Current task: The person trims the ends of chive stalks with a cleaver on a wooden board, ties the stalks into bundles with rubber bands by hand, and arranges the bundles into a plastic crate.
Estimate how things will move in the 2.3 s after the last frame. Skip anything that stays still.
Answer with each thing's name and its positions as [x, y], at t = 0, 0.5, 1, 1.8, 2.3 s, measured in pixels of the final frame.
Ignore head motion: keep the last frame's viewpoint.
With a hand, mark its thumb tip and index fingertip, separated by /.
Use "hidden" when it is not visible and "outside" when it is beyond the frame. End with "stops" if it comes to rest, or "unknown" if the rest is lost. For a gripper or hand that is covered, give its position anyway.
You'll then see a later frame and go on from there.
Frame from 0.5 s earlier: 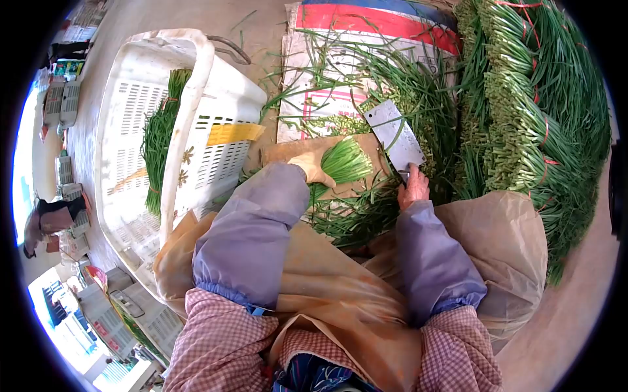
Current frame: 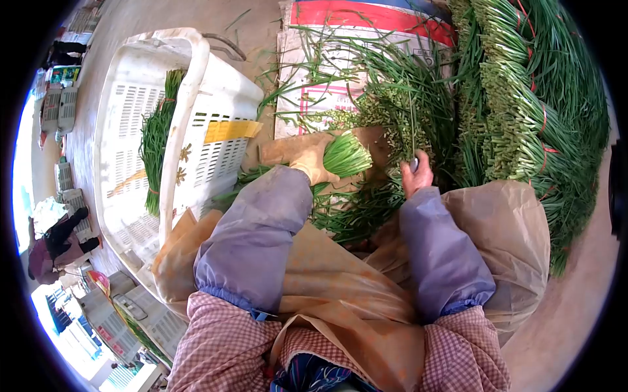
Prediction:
steel cleaver: [412, 131] [400, 113] [393, 117] [393, 117] hidden
bundle of green chives: [332, 159] [331, 164] [332, 164] [329, 133] [316, 198]
left hand: [336, 179]/[327, 139] [335, 182]/[326, 147] [341, 183]/[325, 148] [339, 153]/[321, 120] [267, 359]/[210, 159]
right hand: [400, 165]/[412, 153] [398, 152]/[403, 133] [352, 148]/[346, 143] [401, 124]/[405, 95] [374, 213]/[392, 126]

